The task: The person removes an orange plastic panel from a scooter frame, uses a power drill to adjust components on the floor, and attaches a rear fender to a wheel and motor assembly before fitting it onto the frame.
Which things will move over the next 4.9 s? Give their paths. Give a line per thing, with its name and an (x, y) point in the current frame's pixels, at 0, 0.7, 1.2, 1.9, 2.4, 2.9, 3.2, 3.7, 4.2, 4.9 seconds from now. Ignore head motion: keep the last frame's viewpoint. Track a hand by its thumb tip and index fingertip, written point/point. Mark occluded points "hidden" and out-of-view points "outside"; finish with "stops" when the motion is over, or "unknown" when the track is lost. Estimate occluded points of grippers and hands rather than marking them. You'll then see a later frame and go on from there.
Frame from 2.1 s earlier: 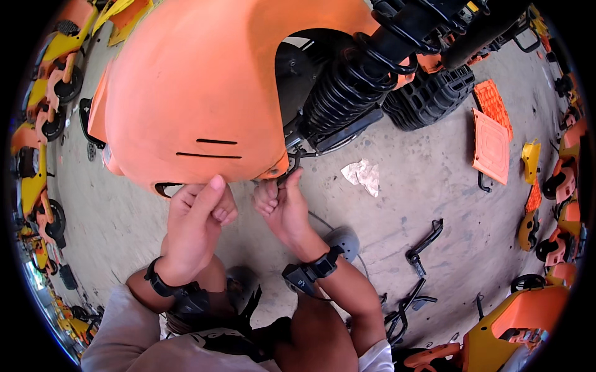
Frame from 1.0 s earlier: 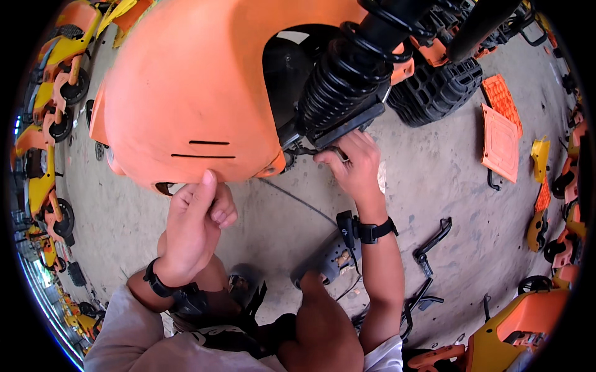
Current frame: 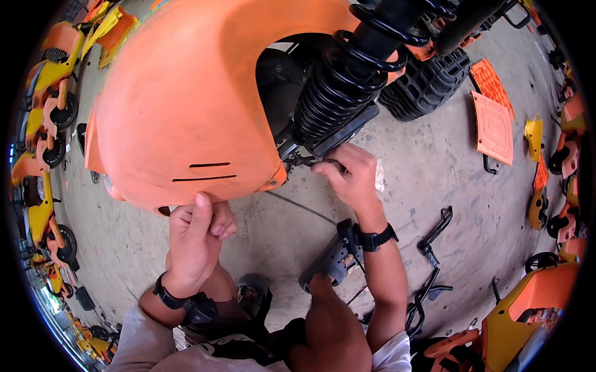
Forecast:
dark metal wrench: (328, 163) (280, 185) (320, 169) (318, 160) (302, 195) (326, 158) (322, 157) (286, 183) (322, 161) (320, 156)
left hand: (195, 191)/(212, 225) (191, 188)/(211, 222) (195, 190)/(217, 222) (197, 189)/(216, 224) (199, 192)/(222, 220) (197, 190)/(224, 216) (198, 190)/(220, 222) (201, 191)/(222, 219) (203, 193)/(222, 213) (209, 187)/(228, 215)
right hand: (313, 168)/(330, 162) (295, 171)/(275, 203) (305, 175)/(330, 174) (301, 167)/(317, 166) (301, 191)/(293, 205) (311, 167)/(336, 157) (307, 165)/(330, 155) (298, 179)/(276, 205) (306, 169)/(333, 164) (309, 165)/(329, 151)

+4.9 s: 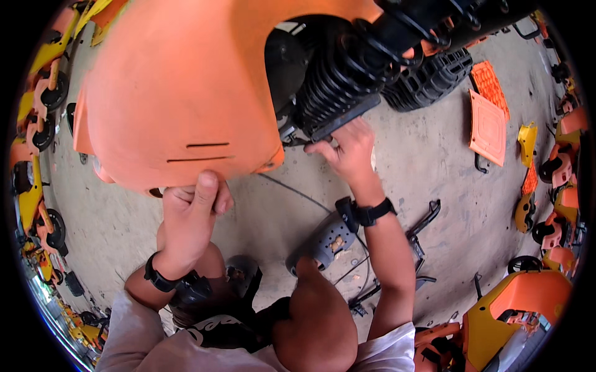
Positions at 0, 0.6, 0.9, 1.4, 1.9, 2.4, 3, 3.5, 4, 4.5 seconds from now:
dark metal wrench: (317, 140) (290, 173) (315, 158) (317, 145) (284, 152) (306, 167) (319, 143) (269, 167) (313, 154) (321, 139)
left hand: (204, 169)/(222, 198) (199, 174)/(221, 198) (200, 174)/(221, 196) (197, 174)/(219, 195) (199, 169)/(216, 196) (202, 170)/(218, 194) (193, 169)/(214, 193) (197, 166)/(213, 194) (200, 171)/(218, 186) (210, 169)/(222, 183)
right hand: (305, 148)/(326, 136) (299, 173)/(275, 190) (313, 160)/(327, 160) (311, 150)/(331, 146) (284, 158)/(280, 168) (299, 168)/(307, 172) (306, 149)/(329, 145) (278, 161)/(260, 194) (300, 159)/(320, 161) (309, 146)/(335, 143)

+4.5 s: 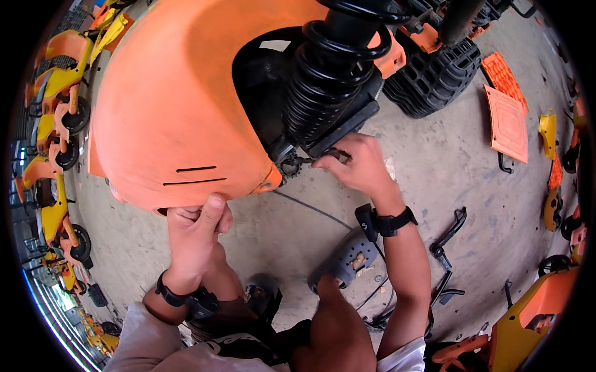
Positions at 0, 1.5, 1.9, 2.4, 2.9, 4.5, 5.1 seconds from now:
dark metal wrench: (328, 155) (327, 172) (330, 154) (327, 176) (324, 195) (275, 190) (329, 160)
left hand: (211, 191)/(225, 204) (215, 195)/(228, 202) (200, 189)/(222, 190) (205, 186)/(228, 193) (204, 192)/(228, 197) (201, 190)/(219, 195) (208, 192)/(223, 194)
right hand: (315, 163)/(343, 159) (319, 176)/(342, 176) (324, 160)/(348, 152) (263, 224)/(265, 223) (329, 197)/(327, 206) (285, 182)/(269, 218) (316, 168)/(346, 168)

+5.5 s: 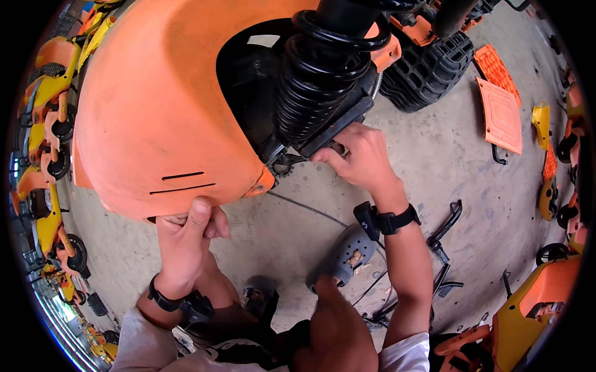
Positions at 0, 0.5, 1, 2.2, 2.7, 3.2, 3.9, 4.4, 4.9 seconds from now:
dark metal wrench: (323, 151) (320, 177) (317, 201) (306, 162) (302, 162) (301, 166) (284, 179) (308, 164) (272, 186)
left hand: (196, 196)/(216, 198) (197, 199)/(214, 203) (198, 201)/(215, 201) (201, 203)/(218, 199) (195, 201)/(212, 199) (195, 203)/(213, 199) (207, 205)/(218, 197) (205, 205)/(217, 194) (200, 201)/(214, 196)
right hand: (311, 157)/(343, 150) (215, 242)/(235, 270) (323, 206)/(316, 196) (307, 169)/(315, 160) (303, 167)/(310, 164) (296, 173)/(306, 170) (298, 170)/(273, 187) (310, 170)/(321, 161) (278, 178)/(265, 206)

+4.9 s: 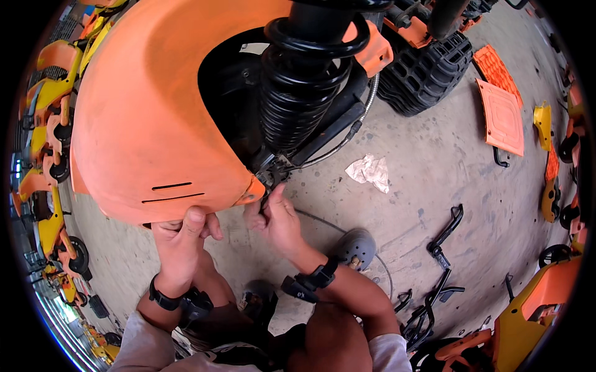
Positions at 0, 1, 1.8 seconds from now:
dark metal wrench: (268, 193) (306, 165) (308, 168)
right hand: (274, 185)/(261, 213) (297, 169)/(310, 165) (313, 173)/(320, 160)

